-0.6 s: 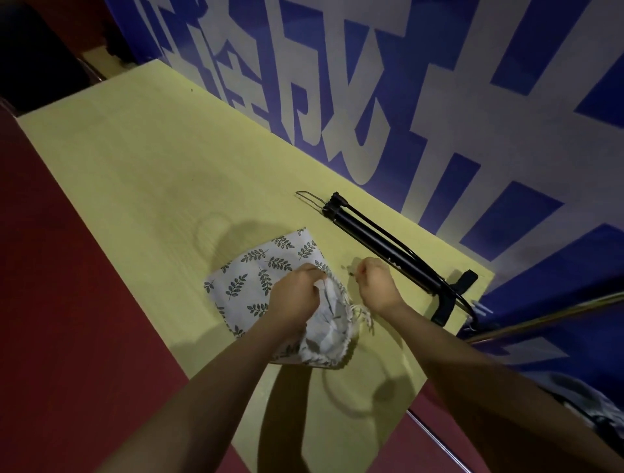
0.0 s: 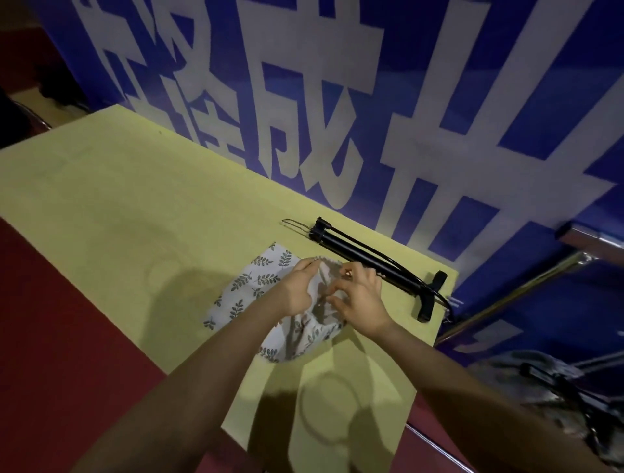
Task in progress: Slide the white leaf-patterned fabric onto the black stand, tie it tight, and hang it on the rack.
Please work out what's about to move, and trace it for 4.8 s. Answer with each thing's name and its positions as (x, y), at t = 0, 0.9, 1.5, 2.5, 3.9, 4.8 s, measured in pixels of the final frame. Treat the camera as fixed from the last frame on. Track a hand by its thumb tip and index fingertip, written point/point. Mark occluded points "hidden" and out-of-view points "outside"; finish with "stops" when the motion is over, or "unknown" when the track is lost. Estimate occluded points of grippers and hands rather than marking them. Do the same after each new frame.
white leaf-patterned drawstring bag: (275, 304) (287, 285) (285, 291) (271, 305) (284, 295) (290, 296)
black hand pump with T-handle: (375, 262) (374, 269) (382, 253) (391, 260) (311, 176) (320, 173)
left hand: (299, 293)/(316, 255) (313, 255)/(317, 233) (302, 258)/(313, 230) (333, 290)/(332, 245) (304, 211)/(291, 211) (312, 211)/(296, 213)
right hand: (326, 295)/(326, 292) (358, 270)/(366, 257) (368, 258)/(381, 243) (357, 263)/(352, 246) (350, 210)/(357, 228) (357, 218)/(347, 214)

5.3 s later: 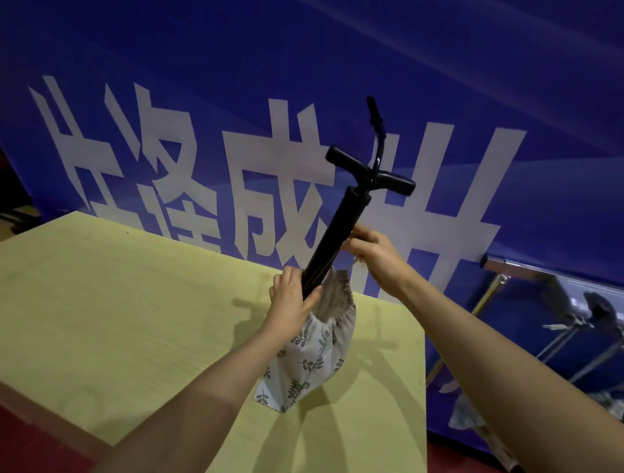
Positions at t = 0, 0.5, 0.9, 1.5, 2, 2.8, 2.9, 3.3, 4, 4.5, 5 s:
white leaf-patterned drawstring bag: (312, 346) (311, 352) (327, 332) (336, 337) (348, 325) (383, 294) (393, 300) (417, 359) outside outside outside
black hand pump with T-handle: (328, 249) (331, 281) (334, 279) (334, 286) (341, 277) (377, 266) (385, 269) (419, 292) outside outside outside
left hand: (318, 282)/(306, 277) (298, 312)/(304, 277) (292, 268)/(301, 225) (301, 279)/(336, 228) (341, 264)/(341, 248) (393, 223)/(364, 211) (396, 218)/(373, 208) (427, 253)/(403, 273) outside/(593, 375) outside outside
right hand: (336, 244)/(329, 225) (327, 261)/(333, 262) (324, 283)/(336, 287) (358, 292)/(351, 275) (388, 200)/(387, 222) (381, 140)/(378, 176) (383, 139)/(382, 175) (464, 146)/(449, 180) outside outside outside

